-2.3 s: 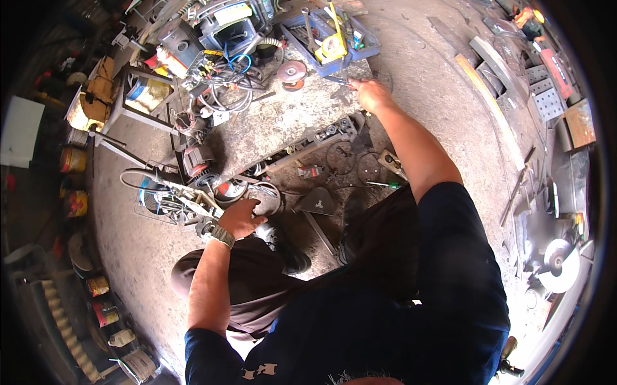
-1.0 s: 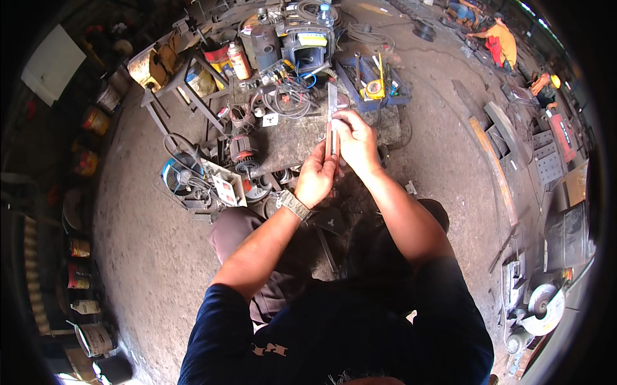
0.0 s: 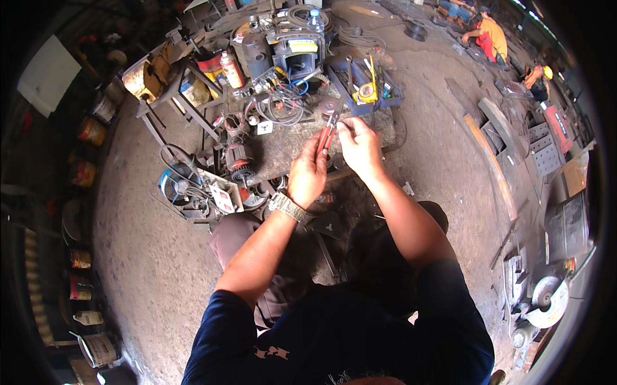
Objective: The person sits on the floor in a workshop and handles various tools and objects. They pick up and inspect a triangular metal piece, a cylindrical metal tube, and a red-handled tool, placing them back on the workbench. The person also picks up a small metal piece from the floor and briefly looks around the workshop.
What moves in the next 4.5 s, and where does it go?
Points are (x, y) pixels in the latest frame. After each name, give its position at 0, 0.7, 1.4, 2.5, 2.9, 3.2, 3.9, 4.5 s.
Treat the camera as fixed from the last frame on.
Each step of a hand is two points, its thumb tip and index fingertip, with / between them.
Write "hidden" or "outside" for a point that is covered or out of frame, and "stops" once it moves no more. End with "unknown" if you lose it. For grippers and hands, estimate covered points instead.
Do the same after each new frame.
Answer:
red utility knife: (327, 138) (323, 139) (322, 147) (332, 163) (333, 164) (328, 161) (310, 173) (300, 168)
left hand: (324, 152)/(322, 138) (322, 152)/(315, 131) (323, 159)/(318, 143) (329, 160)/(332, 149) (327, 159)/(336, 155) (322, 153)/(331, 150) (304, 161)/(313, 165) (299, 170)/(306, 170)
right hand: (338, 125)/(342, 125) (329, 134)/(330, 135) (332, 143)/(336, 141) (352, 117)/(346, 122) (346, 124)/(339, 126) (344, 124)/(336, 120) (318, 191)/(312, 193) (317, 197)/(316, 184)

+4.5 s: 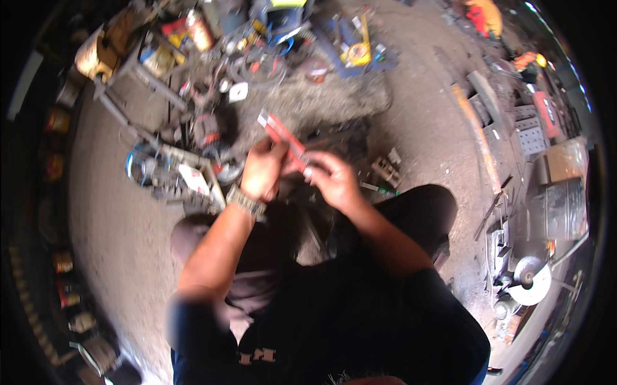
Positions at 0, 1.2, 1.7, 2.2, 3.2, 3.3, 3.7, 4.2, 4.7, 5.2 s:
red utility knife: (284, 140) (299, 158) (312, 154) (316, 161) (319, 173) (318, 173) (317, 170) (314, 167) (317, 171) (321, 174)
left hand: (284, 142)/(292, 142) (306, 161)/(306, 158) (314, 162)/(313, 159) (321, 165)/(320, 153) (319, 175)/(321, 162) (319, 176)/(321, 162) (318, 175)/(324, 160) (317, 170)/(318, 158) (320, 173)/(323, 158) (322, 176)/(326, 159)
right hand: (306, 173)/(303, 157) (319, 171)/(324, 168) (326, 160)/(325, 161) (329, 160)/(329, 160) (324, 168)/(320, 168) (324, 168)/(321, 168) (326, 162)/(318, 164) stops

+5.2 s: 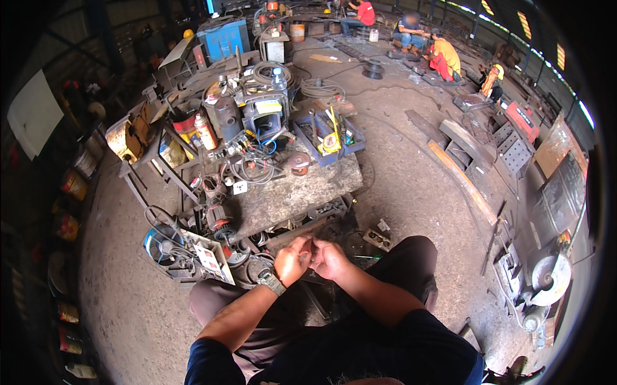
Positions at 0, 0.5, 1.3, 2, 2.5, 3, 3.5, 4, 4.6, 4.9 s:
red utility knife: (308, 247) (294, 237) (294, 237) (306, 246) (294, 240) (288, 238) (282, 238) stops
left hand: (309, 248)/(309, 234) (296, 241)/(293, 240) (300, 243)/(293, 240) (305, 246)/(303, 237) (302, 247)/(295, 240) (298, 244)/(295, 240) (297, 241)/(294, 238) (298, 242)/(295, 238) (293, 239)/(294, 237) (292, 237)/(293, 234)
right hand: (312, 238)/(306, 239) (305, 251)/(309, 248) (308, 248)/(310, 248) (310, 243)/(307, 243) (307, 249)/(310, 246) (304, 249)/(307, 246) stops

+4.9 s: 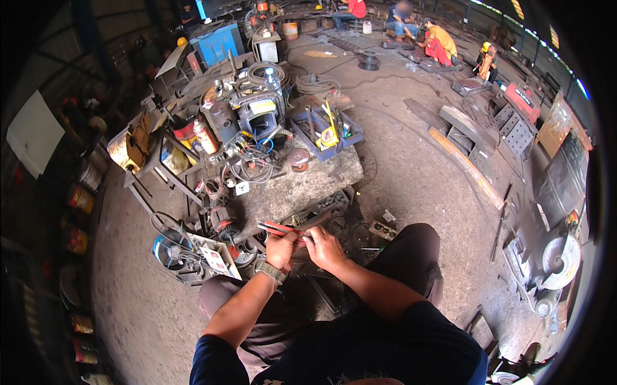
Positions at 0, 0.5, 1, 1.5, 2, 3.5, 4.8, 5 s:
red utility knife: (283, 232) (285, 231) (292, 233) (294, 235) (293, 234) (286, 223) (282, 221) (281, 217)
left hand: (296, 232)/(297, 230) (296, 233)/(298, 229) (299, 236)/(299, 230) (301, 237)/(299, 231) (300, 236)/(299, 231) (292, 231)/(288, 221) (269, 215)/(269, 211) (275, 216)/(278, 211)
right hand: (306, 239)/(309, 233) (306, 237)/(311, 234) (307, 239)/(311, 235) (307, 237)/(304, 237) (305, 236)/(304, 238) (305, 242)/(303, 245) (308, 236)/(300, 237) (306, 234)/(299, 237)

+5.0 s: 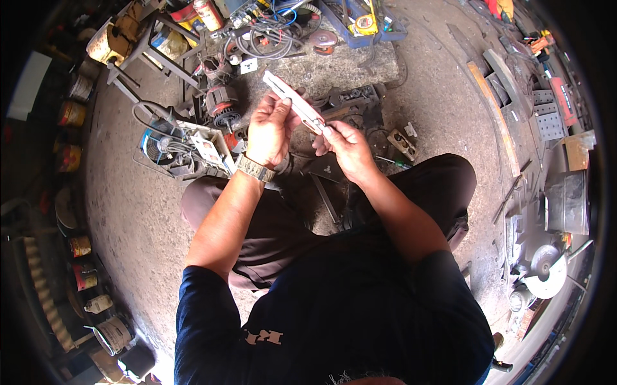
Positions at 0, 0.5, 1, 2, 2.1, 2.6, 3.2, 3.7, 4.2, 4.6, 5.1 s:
red utility knife: (296, 102) (299, 100) (297, 97) (305, 110) (307, 109) (304, 110) (306, 113) (296, 105) (297, 106) (303, 99) (302, 101)
left hand: (289, 100)/(293, 94) (307, 116)/(306, 102) (308, 118)/(303, 102) (313, 128)/(311, 111) (313, 127)/(313, 112) (311, 123)/(313, 113) (309, 118)/(314, 118) (312, 118)/(305, 106) (294, 100)/(300, 92) (298, 97)/(304, 91) (298, 94)/(305, 90)
right hand: (326, 129)/(315, 131) (324, 129)/(315, 131) (325, 129)/(319, 127) (325, 134)/(327, 130) (325, 134)/(328, 130) (326, 133)/(328, 129) (324, 132)/(326, 129) (320, 129)/(317, 128) (314, 129)/(308, 132) (317, 122)/(311, 130) (317, 121)/(308, 122)

